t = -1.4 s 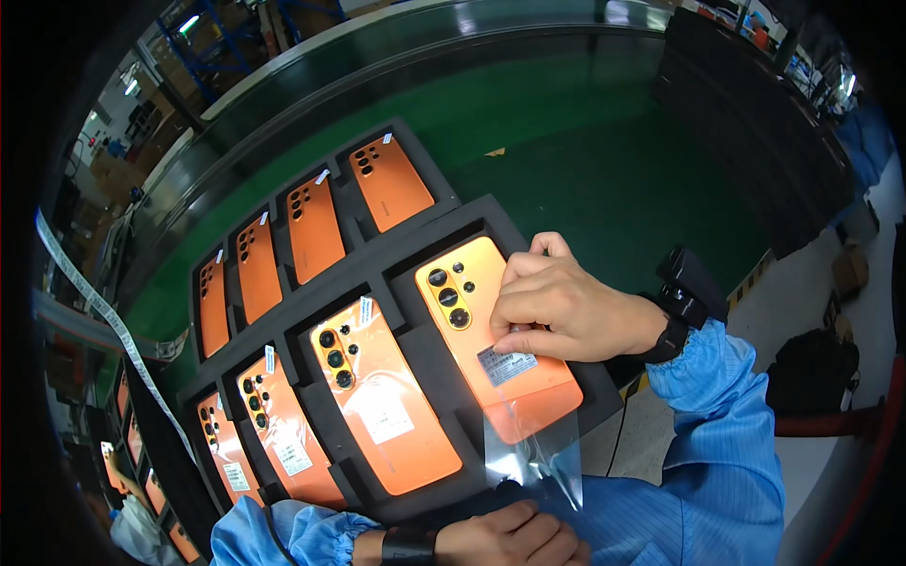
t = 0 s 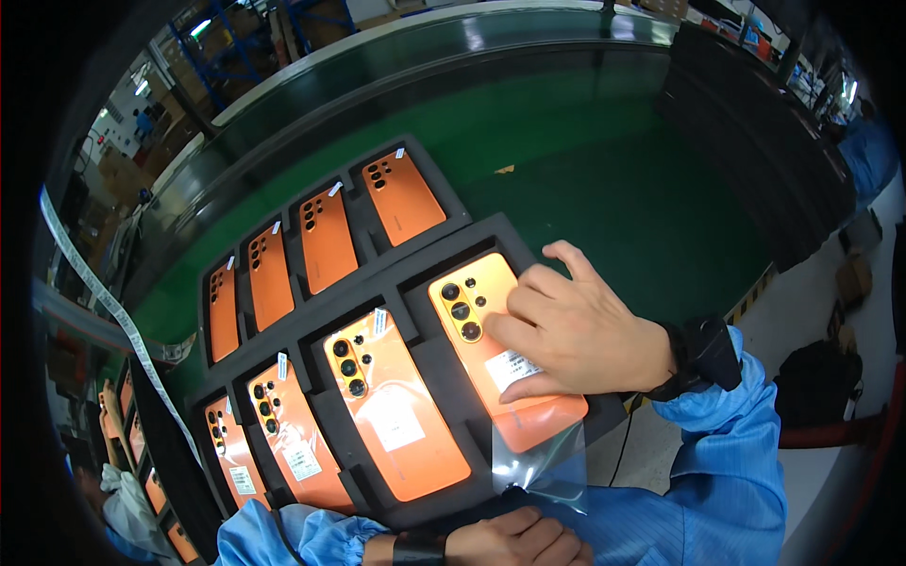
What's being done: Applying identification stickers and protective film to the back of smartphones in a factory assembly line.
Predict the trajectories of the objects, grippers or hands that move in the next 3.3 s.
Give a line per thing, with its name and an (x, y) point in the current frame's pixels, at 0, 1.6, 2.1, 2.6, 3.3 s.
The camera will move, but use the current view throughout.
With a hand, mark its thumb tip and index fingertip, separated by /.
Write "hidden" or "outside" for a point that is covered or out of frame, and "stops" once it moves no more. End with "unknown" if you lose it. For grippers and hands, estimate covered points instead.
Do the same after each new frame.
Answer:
black foam tray of four orange phones: (304, 259) (304, 259) (304, 259) (313, 254) (351, 225)
clear protective film with pull tab: (539, 456) (496, 360) stops
right hand: (510, 366)/(503, 336) (443, 228)/(424, 191) (437, 155)/(440, 141) (458, 173)/(477, 155) (491, 172)/(513, 163)

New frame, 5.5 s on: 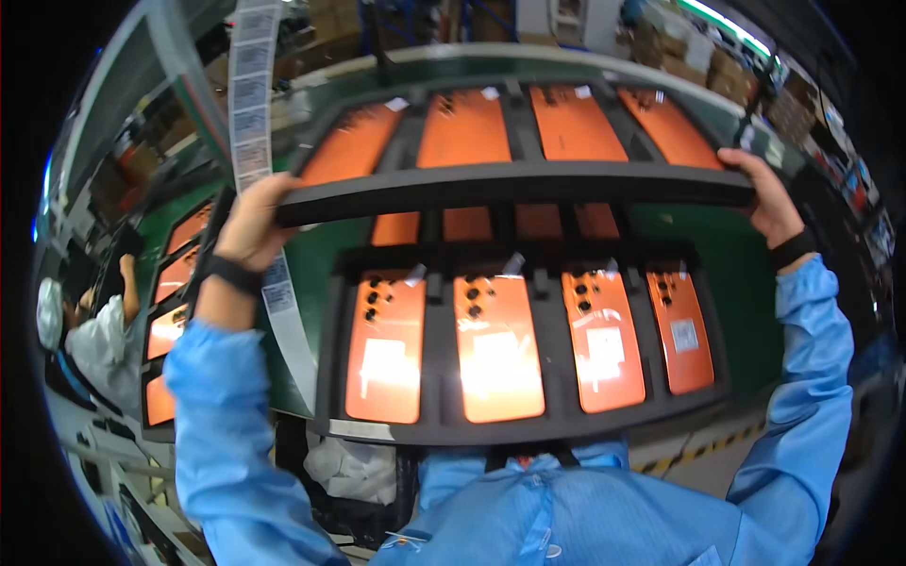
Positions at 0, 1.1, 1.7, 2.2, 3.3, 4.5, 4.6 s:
black foam tray of four orange phones: (522, 141) (529, 344) (563, 338) (529, 337) stops
long white strip of barcode labels: (253, 156) (253, 156) (253, 156) (253, 156) (301, 179) (437, 96) (436, 98)
clear protective film with pull tab: (354, 144) (376, 342) (415, 349) (453, 337) hidden (424, 360) (425, 360)
clear protective film with pull tab: (464, 130) (501, 343) (541, 342) (549, 344) stops
clear protective film with pull tab: (576, 125) (610, 334) (638, 327) (638, 328) hidden hidden hidden
clear protective film with pull tab: (671, 130) (697, 321) (715, 316) (722, 290) stops
left hand: (298, 181)/(307, 182) (287, 390)/(313, 355) (350, 403)/(371, 377) (345, 286)/(342, 277) (283, 305)/(320, 295) (453, 270)/(451, 274) (456, 271)/(452, 273)
right hand: (726, 151)/(718, 161) (754, 344)/(736, 311) (761, 337)/(734, 323) (727, 101)/(694, 88) (338, 363)/(304, 357) (515, 238)/(513, 219) (516, 238)/(514, 219)

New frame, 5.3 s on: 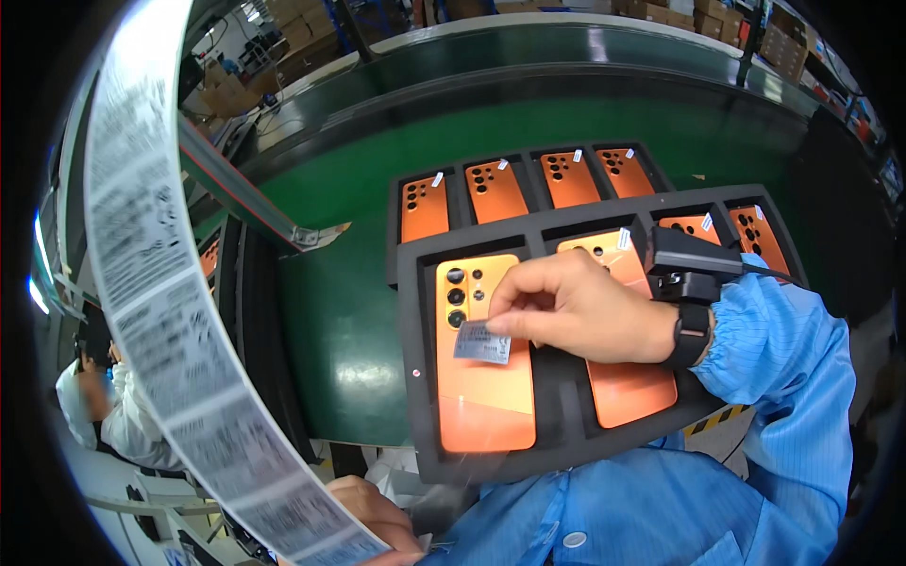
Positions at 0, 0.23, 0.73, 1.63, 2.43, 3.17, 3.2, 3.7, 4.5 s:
long white strip of barcode labels: (163, 311) (167, 318) (149, 329) (182, 310) (235, 279) (306, 149) (287, 149) (237, 149) (291, 103)
small identification sticker: (483, 342) (486, 373) (490, 375) hidden (491, 373) hidden hidden hidden hidden
clear protective film with pull tab: (460, 467) (478, 463) (476, 462) (475, 462) (476, 459) (500, 342) stops
left hand: (420, 558)/(413, 539) outside/(427, 562) outside outside (420, 565)/(414, 555) (401, 390)/(437, 342) (403, 397)/(441, 345) (375, 382)/(434, 314) (390, 299)/(467, 230)
right hand: (500, 324)/(497, 318) (490, 358)/(496, 352) (490, 360)/(498, 353) unknown

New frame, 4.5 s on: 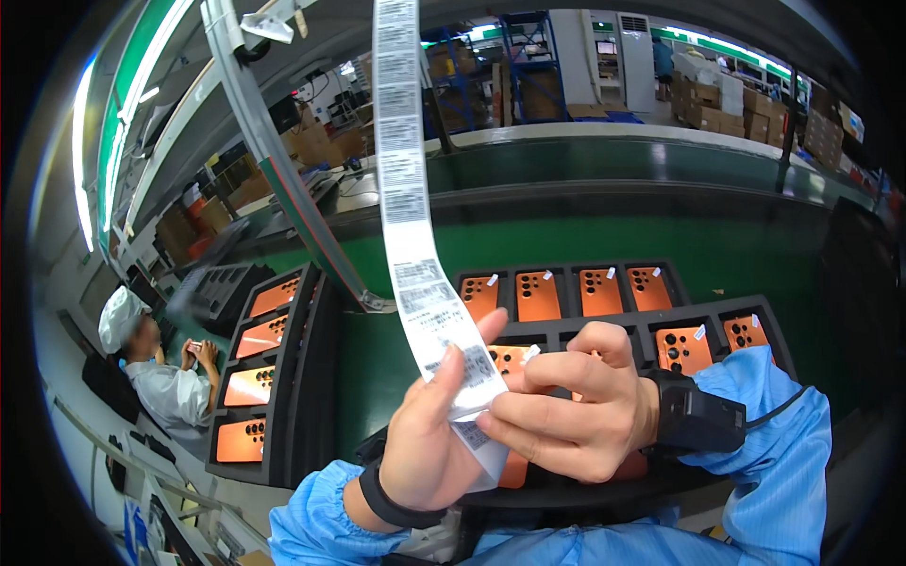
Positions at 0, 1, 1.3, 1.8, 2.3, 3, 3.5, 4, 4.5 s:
long white strip of barcode labels: (406, 219) (573, 205) (544, 226) (301, 325) (300, 319) (318, 301) (348, 261) (515, 143) (516, 154)
small identification sticker: hidden (691, 306) (682, 305) (610, 417) stops
clear protective film with pull tab: hidden (586, 420) (592, 406) (583, 496) (585, 498) (584, 497) (591, 494) (605, 413) (605, 413)
left hand: (447, 348)/(499, 319) (603, 342)/(607, 339) (596, 397)/(606, 381) (557, 552)/(531, 546) (553, 559)/(533, 553) (549, 560)/(535, 550) (556, 555)/(558, 540) (615, 368)/(608, 361) (606, 350)/(627, 336)
right hand: (524, 430)/(502, 416) (697, 321)/(708, 302) (697, 303)/(691, 292) (608, 410)/(613, 407) (604, 415)/(611, 412) (606, 416)/(616, 413) (593, 424)/(598, 371) (657, 288)/(650, 264) (610, 341)/(608, 284)

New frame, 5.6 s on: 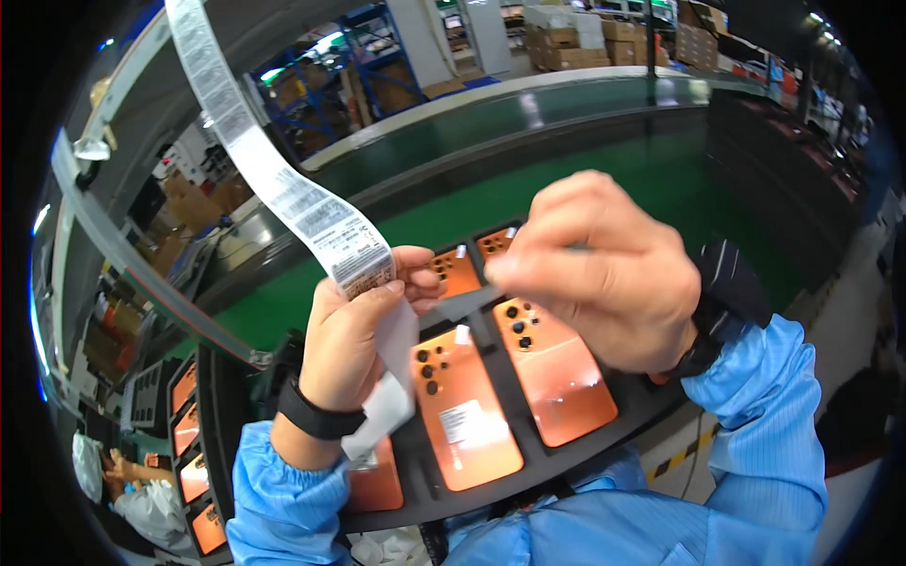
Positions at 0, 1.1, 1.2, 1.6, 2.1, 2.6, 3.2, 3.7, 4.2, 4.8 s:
long white strip of barcode labels: (262, 170) (420, 184) (402, 234) (172, 349) (178, 357) (182, 347) (185, 350) (185, 348) (409, 136) (314, 147)
small identification sticker: (464, 303) (600, 252) (588, 275) (569, 373) stops
clear protective film with pull tab: (555, 368) (569, 372) (562, 373) (554, 465) (557, 466) (557, 467) (558, 467) (560, 468) (566, 384) (566, 384)
left hand: (401, 279)/(426, 253) (541, 336)/(546, 324) (542, 416)/(546, 404) outside/(499, 562) outside/(501, 563) outside/(512, 558) outside/(541, 556) outside/(556, 548) (550, 312)/(531, 300) (543, 317)/(563, 289)
right hand: (517, 301)/(499, 264) (622, 248)/(618, 239) (606, 272)/(599, 268) (565, 368)/(569, 365) (566, 371)/(570, 367) (566, 371)/(572, 367) (567, 372)/(573, 368) (563, 397)/(555, 353) (589, 207)/(589, 177) (534, 332)/(511, 285)

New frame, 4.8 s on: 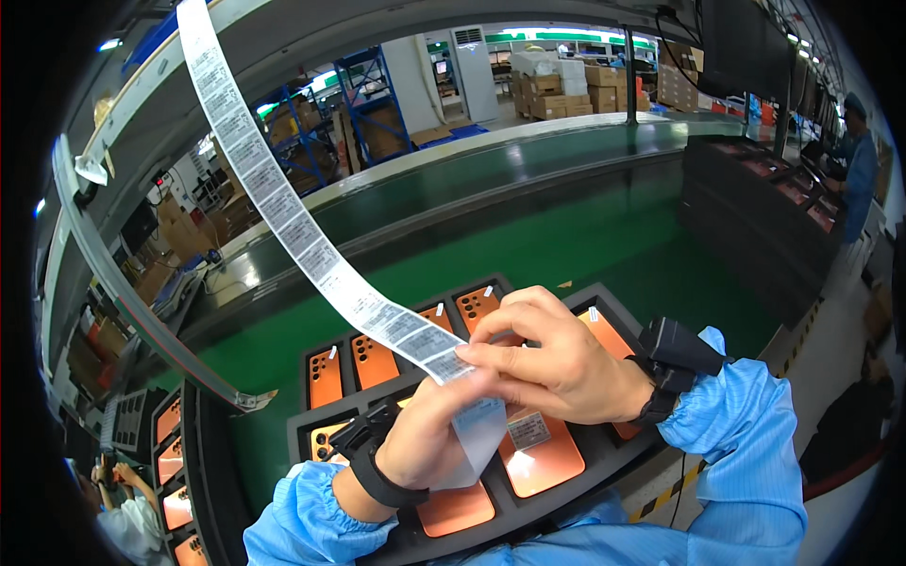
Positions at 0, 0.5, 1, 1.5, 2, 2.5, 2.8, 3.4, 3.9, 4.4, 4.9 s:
long white strip of barcode labels: (290, 219) (335, 195) (348, 191) (343, 172) (429, 205) (447, 209) (365, 367) (469, 208) (463, 222) (463, 260) (260, 377)
small identification sticker: hidden (445, 366) (462, 372) (621, 287) (637, 273) (642, 285) (615, 342) (634, 292) (627, 304) (628, 314) (613, 377)
clear protective film with pull tab: (605, 363) (605, 363) (605, 363) (605, 363) (614, 380) (617, 382) (611, 375) (613, 383) (610, 389) (611, 370) (642, 442)
left hand: (499, 382)/(520, 354) (442, 346)/(479, 334) (448, 332)/(498, 334) (504, 236)/(509, 229) (577, 322)/(578, 317) (585, 314)/(587, 307) (599, 440)/(608, 434) (562, 339)/(578, 326) (577, 322)/(574, 315) (586, 357)/(589, 351) (647, 521)/(649, 513)
right hand: (493, 394)/(469, 353) (492, 397)/(472, 379) (517, 400)/(502, 382) (637, 289)/(651, 272) (654, 270)/(660, 257) (652, 287)/(657, 277) (626, 331)/(623, 321) (640, 282)/(636, 286) (633, 294)/(631, 297) (634, 304)/(630, 308) (614, 365)/(617, 360)

